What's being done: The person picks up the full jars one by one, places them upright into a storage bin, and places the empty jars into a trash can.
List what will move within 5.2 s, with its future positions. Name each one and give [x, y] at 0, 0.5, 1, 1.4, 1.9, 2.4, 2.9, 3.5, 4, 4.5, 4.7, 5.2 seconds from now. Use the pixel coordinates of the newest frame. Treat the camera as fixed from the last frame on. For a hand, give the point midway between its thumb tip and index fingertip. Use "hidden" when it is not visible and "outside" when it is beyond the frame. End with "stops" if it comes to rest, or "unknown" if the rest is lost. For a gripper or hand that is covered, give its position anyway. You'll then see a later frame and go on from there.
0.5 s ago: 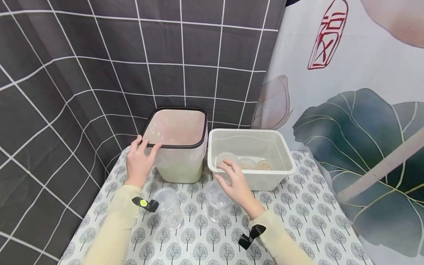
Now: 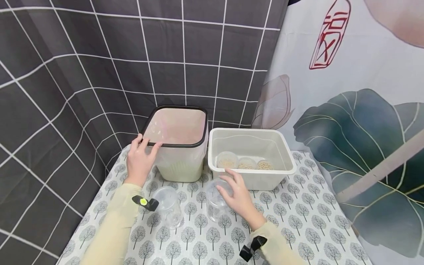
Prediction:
wide clear plastic jar with lid: [217, 199] [217, 199] [218, 199] [218, 199] [218, 199] [216, 200] [215, 197] [213, 190] [212, 181] [212, 172] [212, 168] [212, 161]
right hand: [221, 183] [220, 191] [219, 199] [218, 201] [218, 200] [216, 202] [216, 199] [216, 191] [214, 183] [214, 175] [214, 172] [216, 166]

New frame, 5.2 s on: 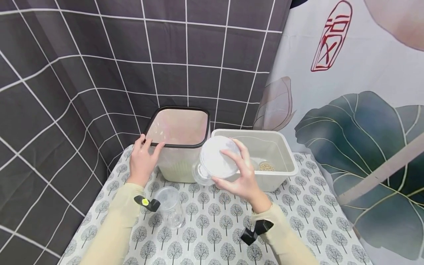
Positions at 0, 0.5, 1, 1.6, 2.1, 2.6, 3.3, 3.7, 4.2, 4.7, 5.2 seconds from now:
wide clear plastic jar with lid: [215, 161] [215, 150] [206, 140] [196, 127] [192, 121] [191, 125] [189, 131] [189, 142] stops
right hand: [219, 166] [219, 156] [207, 147] [194, 134] [190, 127] [191, 131] [193, 140] [194, 148] [196, 147] [197, 145] [198, 149]

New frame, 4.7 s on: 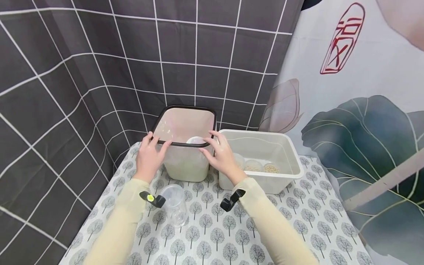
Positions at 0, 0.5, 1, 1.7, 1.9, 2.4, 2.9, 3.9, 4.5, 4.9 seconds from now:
narrower clear plastic jar with lid: [176, 205] [176, 205] [176, 205] [176, 205] [176, 205] [174, 203] [178, 200] [189, 183] [197, 155] [197, 134]
right hand: [204, 145] [205, 148] [197, 163] [182, 187] [178, 196] [176, 203] [179, 200] [195, 184] [206, 156] [206, 138]

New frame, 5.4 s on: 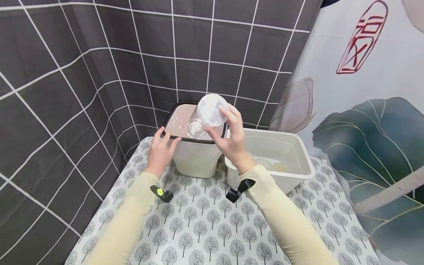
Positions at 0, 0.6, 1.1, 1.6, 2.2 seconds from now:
narrower clear plastic jar with lid: [207, 116] [203, 121] [203, 123] [197, 129] [203, 138]
right hand: [215, 119] [210, 124] [210, 128] [203, 135] [206, 141]

